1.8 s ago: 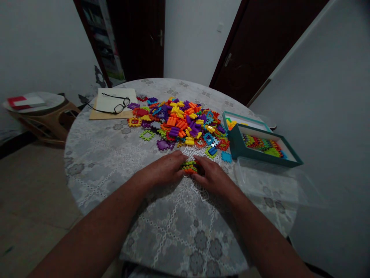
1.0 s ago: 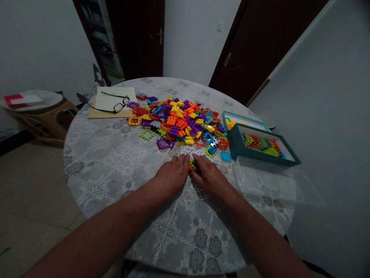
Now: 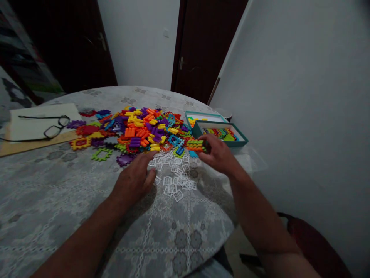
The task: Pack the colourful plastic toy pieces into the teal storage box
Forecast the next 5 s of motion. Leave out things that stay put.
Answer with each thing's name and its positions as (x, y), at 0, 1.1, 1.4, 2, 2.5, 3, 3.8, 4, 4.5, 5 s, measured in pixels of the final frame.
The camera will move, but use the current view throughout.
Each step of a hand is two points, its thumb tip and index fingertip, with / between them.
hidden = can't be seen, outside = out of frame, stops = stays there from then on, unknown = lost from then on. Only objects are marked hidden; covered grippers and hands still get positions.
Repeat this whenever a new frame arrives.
stack of green and orange toy pieces: (196, 145) (210, 157) stops
bunch of white square frame pieces: (176, 184) (176, 184) (176, 184) (176, 184) (176, 184) (176, 183) (163, 171) stops
left hand: (153, 168)/(157, 154) (154, 171)/(158, 156) (154, 171)/(159, 157) (154, 172)/(159, 159) (158, 179)/(163, 171) (172, 196)/(172, 175) (160, 174)/(163, 165) (160, 172)/(163, 171) (157, 168)/(158, 166) (154, 167)/(154, 165)
right hand: (199, 153)/(197, 143) (214, 160)/(210, 153) (216, 160)/(210, 152) (217, 157)/(213, 153) (208, 169)/(203, 165) (183, 188)/(181, 184) (167, 171)/(169, 172) (165, 171)/(164, 172) (167, 172)/(169, 171) (181, 199)/(177, 194)

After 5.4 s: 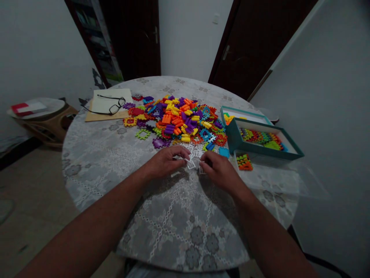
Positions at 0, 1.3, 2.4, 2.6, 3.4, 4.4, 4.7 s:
bunch of white square frame pieces: (192, 164) (183, 157) (189, 162) (190, 162) (186, 160) (188, 167) (189, 168)
left hand: (187, 163)/(189, 163) (185, 153)/(183, 143) (184, 159)/(186, 151) (184, 161)/(186, 154) (184, 161)/(188, 156) (181, 169)/(184, 167) (182, 169)/(184, 168)
right hand: (201, 164)/(202, 167) (184, 208)/(185, 206) (205, 178)/(204, 175) (205, 178)/(204, 176) (192, 160)/(191, 159) (196, 170)/(196, 167) (197, 171)/(193, 167)

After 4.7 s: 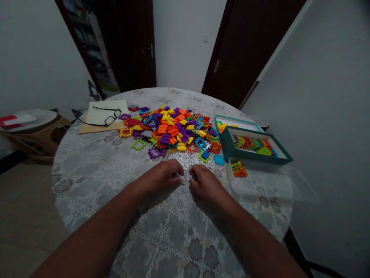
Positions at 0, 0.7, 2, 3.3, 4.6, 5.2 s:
bunch of white square frame pieces: (186, 178) (186, 176) (178, 168) (177, 166) (170, 175) (173, 168)
left hand: (178, 179)/(181, 177) (184, 182)/(185, 180) (173, 171)/(176, 168) (175, 166)/(175, 162) (167, 153)/(167, 150) (171, 172)/(176, 164)
right hand: (194, 180)/(190, 176) (189, 177)/(185, 177) (184, 168)/(180, 161) (187, 162)/(184, 159) (172, 181)/(171, 178) (180, 169)/(176, 169)

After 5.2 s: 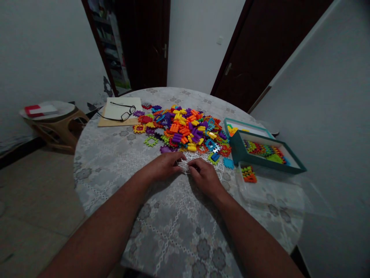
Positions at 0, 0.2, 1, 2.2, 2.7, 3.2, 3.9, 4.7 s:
bunch of white square frame pieces: (184, 166) (183, 168) (183, 168) (184, 170) (185, 171) (185, 175) (186, 173) (186, 173)
left hand: (182, 170)/(187, 163) (181, 172)/(185, 169) (179, 172)/(184, 169) (180, 174)/(184, 171) (180, 175)/(185, 171) (182, 181)/(186, 177) (187, 179)/(188, 174) (187, 178)/(187, 173)
right hand: (191, 168)/(187, 168) (191, 168)/(185, 166) (190, 168)/(188, 168) (191, 174)/(192, 171) (191, 174)/(190, 170) (193, 176)/(192, 172) stops

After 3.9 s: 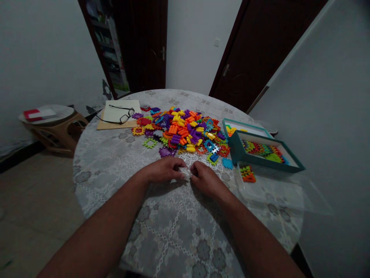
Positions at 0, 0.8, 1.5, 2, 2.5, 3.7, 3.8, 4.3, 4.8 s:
bunch of white square frame pieces: (186, 175) (186, 174) (187, 170) (188, 169) (188, 171) (189, 168) (190, 168) (282, 172) (298, 187)
left hand: (186, 180)/(188, 175) (186, 179)/(186, 174) (186, 175)/(186, 171) (184, 174)/(190, 166) (182, 174)/(192, 165) (187, 166)/(190, 163) (187, 165)/(189, 162) stops
right hand: (194, 177)/(191, 174) (193, 178)/(190, 173) (195, 172)/(193, 174) (194, 173)/(192, 175) (193, 177)/(185, 166) (187, 172)/(183, 165) (187, 173)/(184, 166) (279, 174)/(275, 169) (300, 186)/(301, 181)

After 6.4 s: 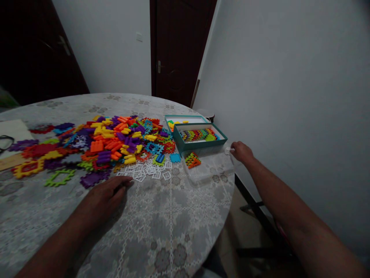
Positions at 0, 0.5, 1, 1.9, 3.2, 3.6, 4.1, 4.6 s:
bunch of white square frame pieces: (147, 171) (147, 171) (146, 172) (150, 186) (145, 190) (145, 188) (144, 184) (136, 180)
left hand: (127, 188)/(131, 182) (129, 188)/(133, 183) (119, 182)/(124, 173) (129, 195)/(135, 181) (131, 192)/(137, 187) (127, 187)/(134, 178) (120, 194)/(135, 180) (112, 188)/(124, 177)
right hand: (231, 151)/(232, 148) (224, 154)/(223, 154) (152, 186)/(155, 169) (155, 185)/(151, 180) (141, 202)/(138, 196) (143, 202)/(142, 196) (141, 196)/(141, 197) (130, 193)/(125, 188)

